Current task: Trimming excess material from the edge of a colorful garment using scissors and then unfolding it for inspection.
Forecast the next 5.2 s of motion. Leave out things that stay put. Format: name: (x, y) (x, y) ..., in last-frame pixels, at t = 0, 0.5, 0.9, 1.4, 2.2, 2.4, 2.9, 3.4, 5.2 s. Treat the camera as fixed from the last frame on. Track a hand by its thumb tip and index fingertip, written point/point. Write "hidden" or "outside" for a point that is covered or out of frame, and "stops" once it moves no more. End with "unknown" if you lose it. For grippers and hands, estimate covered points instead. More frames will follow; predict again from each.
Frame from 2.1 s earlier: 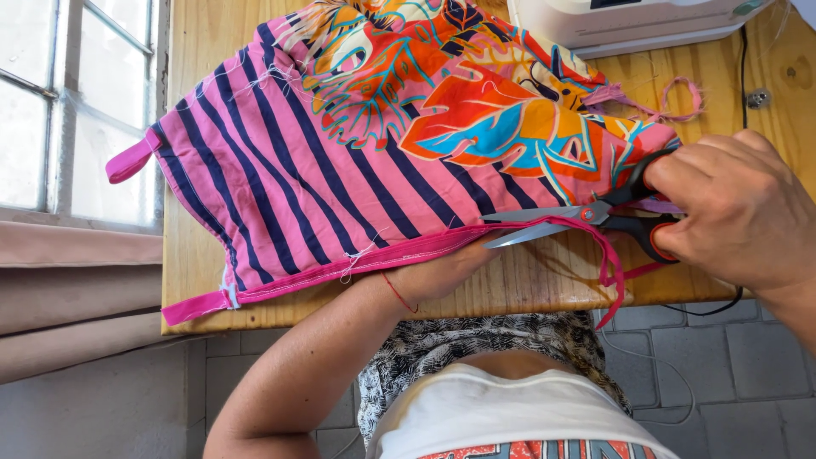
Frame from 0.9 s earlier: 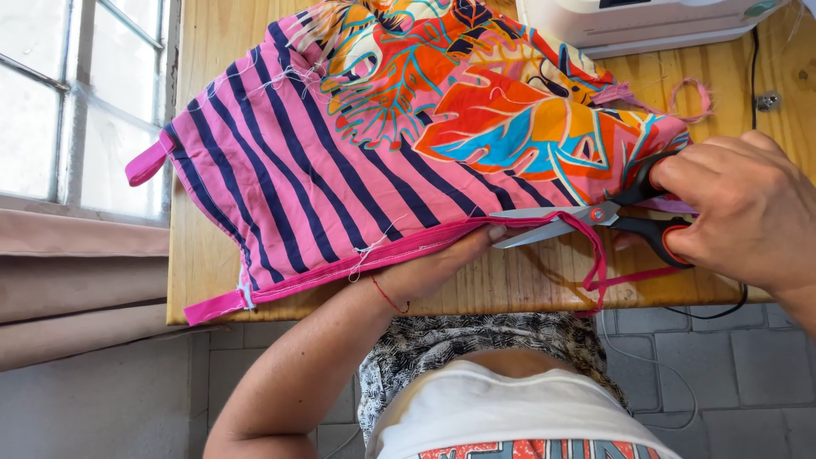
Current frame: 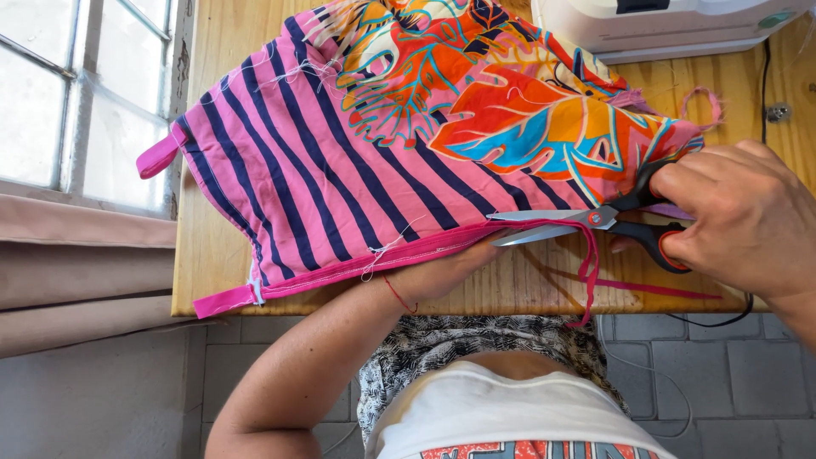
scissors with black and red handles: (606, 218) (593, 218) (605, 213) (594, 214) (586, 213) (588, 213) (578, 214) (579, 210) (548, 213)
left hand: (499, 241)/(518, 212) (506, 237)/(522, 205) (488, 244)/(520, 230) (472, 249)/(497, 228) (482, 243)/(508, 223) (495, 234)/(526, 217) (502, 239)/(531, 216) (458, 240)/(490, 229) (466, 256)/(501, 238)
right hand: (677, 224)/(679, 205) (662, 221)/(672, 205) (679, 223)/(681, 202) (656, 219)/(660, 199) (657, 213)/(660, 194) (666, 210)/(668, 197) (653, 215)/(663, 202) (586, 221)/(650, 206) (600, 204)/(617, 193)

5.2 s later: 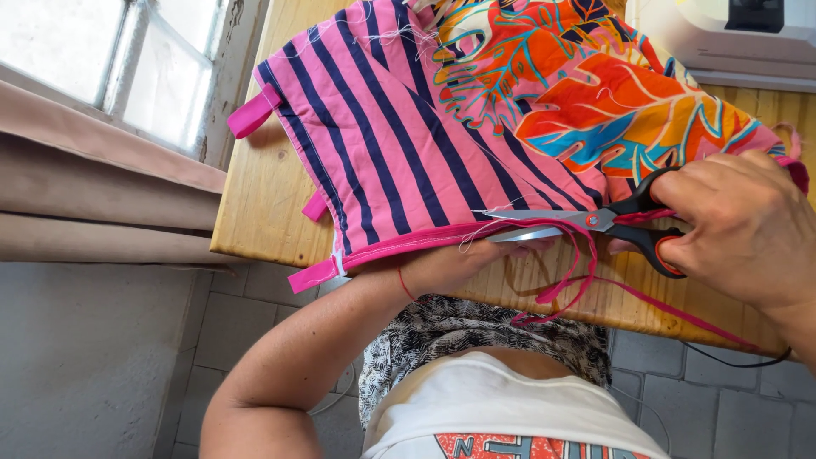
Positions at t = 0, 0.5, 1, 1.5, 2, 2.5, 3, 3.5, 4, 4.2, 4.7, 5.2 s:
pink striped garment with tropical leaf print: (491, 133) (493, 128) (494, 131) (495, 131) (493, 133) (489, 132) (495, 130) (496, 129) (497, 128) (490, 130) (489, 128) (474, 131)
scissors with black and red handles: (602, 221) (608, 218) (590, 220) (582, 221) (578, 220) (583, 217) (571, 219) (567, 223) (561, 222) (565, 220) (557, 217) (570, 213)
left hand: (512, 247)/(551, 237) (488, 229)/(519, 225) (456, 245)/(490, 230) (448, 252)/(493, 234) (482, 254)/(515, 237) (481, 253)/(507, 229) (442, 258)/(481, 243) (450, 259)/(480, 243) (459, 260)/(489, 244) (481, 243)/(510, 223) (477, 249)/(516, 241) (437, 256)/(473, 244)
right hand: (659, 221)/(682, 213) (613, 231)/(690, 223) (642, 229)/(666, 214) (633, 230)/(656, 213) (626, 232)/(646, 212) (639, 221)/(654, 214) (599, 228)/(629, 200) (634, 223)/(634, 214) (634, 224)/(624, 203) (639, 224)/(634, 206) (633, 221)/(621, 201) (643, 217)/(636, 199)

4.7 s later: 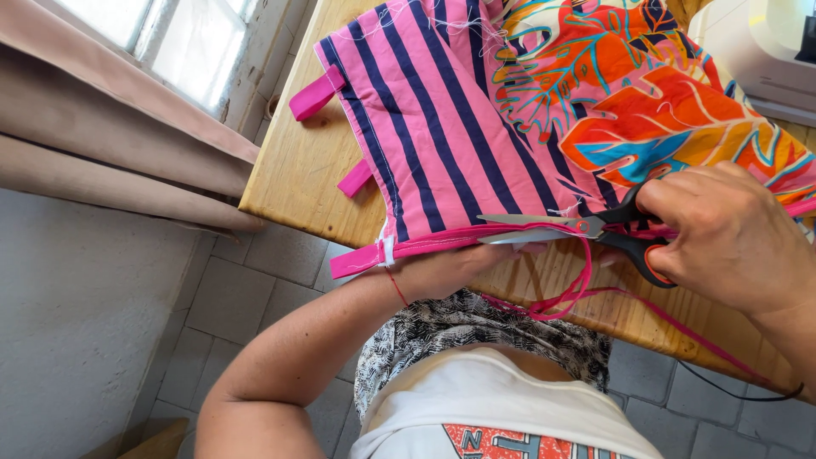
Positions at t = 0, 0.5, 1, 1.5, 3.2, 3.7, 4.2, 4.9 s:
scissors with black and red handles: (592, 227) (604, 225) (598, 226) (590, 227) (580, 220) (575, 221) (566, 220) (559, 222)
left hand: (512, 247)/(550, 244) (481, 247)/(516, 240) (465, 253)/(500, 237) (489, 243)/(523, 228) (453, 243)/(499, 238) (480, 248)/(513, 233) (483, 248)/(518, 225) (485, 241)/(514, 247)
right hand: (669, 242)/(662, 219) (680, 239)/(677, 220) (669, 240)/(667, 219) (662, 239)/(659, 216) (648, 230)/(645, 208) (649, 231)/(650, 212) (638, 228)/(634, 207) (629, 228)/(621, 209)

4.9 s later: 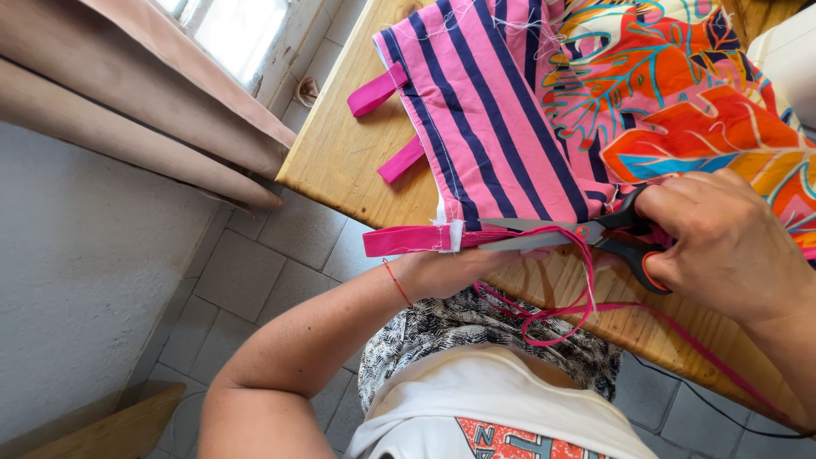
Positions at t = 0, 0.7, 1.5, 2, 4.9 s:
pink striped garment with tropical leaf print: (589, 125) (584, 123) (587, 125) (586, 125) (613, 162)
left hand: (524, 243)/(551, 252) (492, 251)/(531, 236) (479, 252)/(520, 236) (513, 243)/(534, 261) (494, 251)/(485, 259)
right hand: (665, 248)/(661, 227) (657, 249)/(650, 219) (661, 250)/(648, 215) (667, 248)/(668, 233) unknown

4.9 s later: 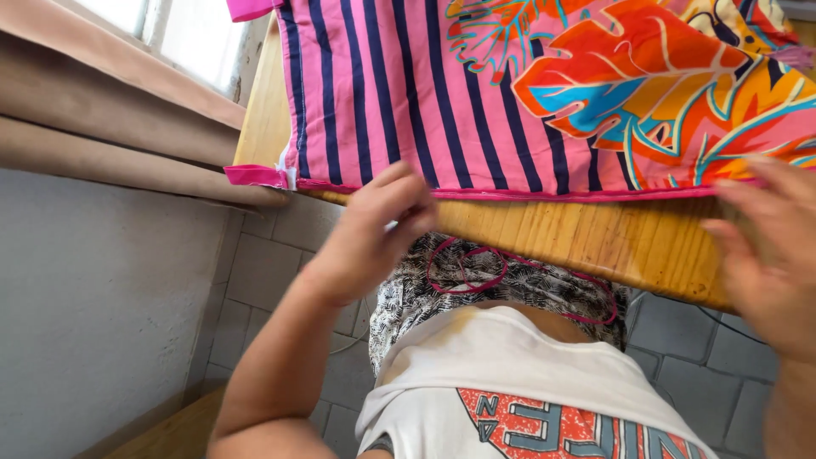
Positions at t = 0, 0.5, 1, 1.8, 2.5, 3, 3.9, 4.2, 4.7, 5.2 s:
pink striped garment with tropical leaf print: (523, 89) (531, 83) (530, 91) (529, 102) (532, 85) (575, 51) (568, 123) (570, 108) (521, 130) (533, 137)
left hand: (416, 206)/(410, 216) (414, 190)/(419, 173) (340, 189)/(354, 174) (373, 203)/(394, 199) (310, 185)/(325, 178) (253, 140)/(275, 149) (520, 86)/(538, 50) (766, 63)/(793, 51) (627, 215)/(721, 168) (616, 244)/(672, 169)

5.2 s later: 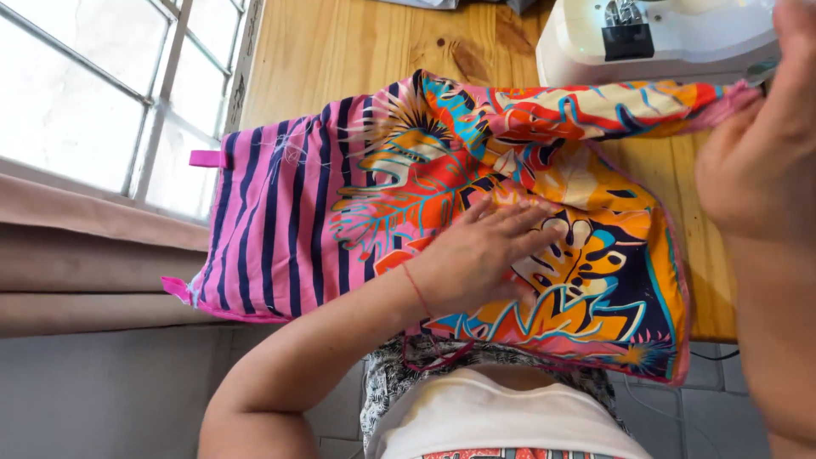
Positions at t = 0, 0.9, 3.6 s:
pink striped garment with tropical leaf print: (440, 223) (454, 230) (452, 210)
left hand: (529, 295)/(548, 228) (270, 199)/(276, 179) (353, 162)/(356, 167)
right hand: (763, 118)/(780, 34) (636, 215)/(631, 196) (628, 192)/(625, 155)

